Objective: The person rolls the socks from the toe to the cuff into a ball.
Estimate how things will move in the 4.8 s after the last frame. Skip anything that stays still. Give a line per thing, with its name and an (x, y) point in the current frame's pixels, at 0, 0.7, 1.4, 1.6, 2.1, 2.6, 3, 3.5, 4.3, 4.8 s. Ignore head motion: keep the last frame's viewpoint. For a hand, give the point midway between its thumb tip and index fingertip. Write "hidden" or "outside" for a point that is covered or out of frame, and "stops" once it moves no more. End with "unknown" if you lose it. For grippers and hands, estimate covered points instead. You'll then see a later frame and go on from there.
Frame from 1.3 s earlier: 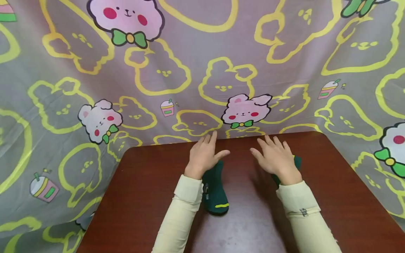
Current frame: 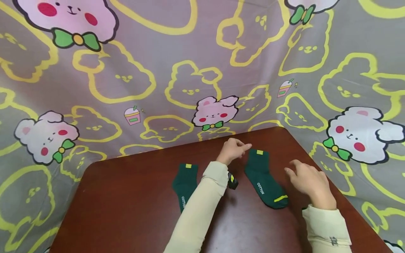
dark green sock with yellow tag: (262, 180) (262, 180) (262, 180) (269, 173) (269, 174) (265, 171) (253, 167) (234, 168) (205, 177) (194, 183)
left hand: (249, 147) (251, 156) (251, 157) (251, 157) (251, 155) (247, 151) (236, 147) (220, 146) (191, 153) (180, 160)
right hand: (288, 169) (289, 191) (287, 197) (287, 197) (286, 198) (285, 190) (274, 186) (255, 185) (223, 193) (210, 199)

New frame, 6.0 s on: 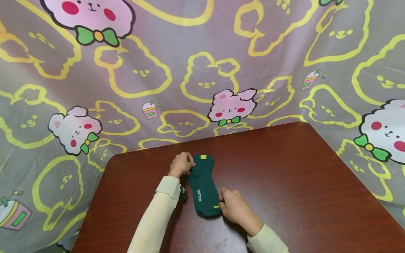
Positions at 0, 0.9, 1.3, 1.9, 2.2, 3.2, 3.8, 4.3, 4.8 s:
left hand: (193, 164) (190, 164) (192, 171) (205, 213) (203, 211) (206, 210) (205, 203) (204, 203) (210, 208)
right hand: (221, 204) (212, 206) (214, 205) (214, 212) (213, 214) (215, 205) (213, 201) stops

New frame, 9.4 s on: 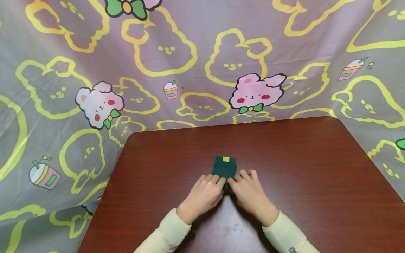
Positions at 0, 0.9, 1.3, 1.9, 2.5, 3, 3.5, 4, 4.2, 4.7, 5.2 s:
right hand: (234, 188) (229, 181) (231, 184) (232, 185) (229, 188) (232, 187) (235, 182) (233, 180) (234, 183) (236, 186) (233, 190)

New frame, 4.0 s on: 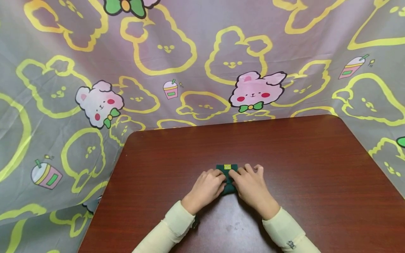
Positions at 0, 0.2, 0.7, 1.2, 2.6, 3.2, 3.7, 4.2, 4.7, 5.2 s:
left hand: (225, 182) (226, 187) (226, 191) (225, 189) (226, 179) (226, 180) (226, 187) (224, 184) (222, 174) (224, 172)
right hand: (233, 180) (234, 183) (235, 186) (233, 190) (234, 180) (230, 173) (233, 179) (235, 187) (234, 173) (234, 171)

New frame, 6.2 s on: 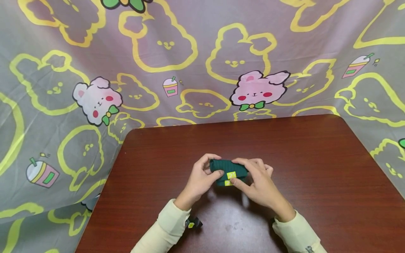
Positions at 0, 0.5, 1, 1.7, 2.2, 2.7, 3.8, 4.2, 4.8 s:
dark green sock with yellow tag: (228, 171) (229, 171) (231, 171) (231, 170) (232, 167) (228, 165) (227, 174) (230, 181) (233, 191)
dark green sock with yellow tag: (228, 181) (230, 180) (231, 179) (231, 176) (230, 172) (227, 170) (227, 176) (230, 183) (233, 192)
left hand: (222, 166) (222, 166) (223, 167) (226, 167) (223, 166) (224, 163) (230, 171) (233, 178) (235, 188)

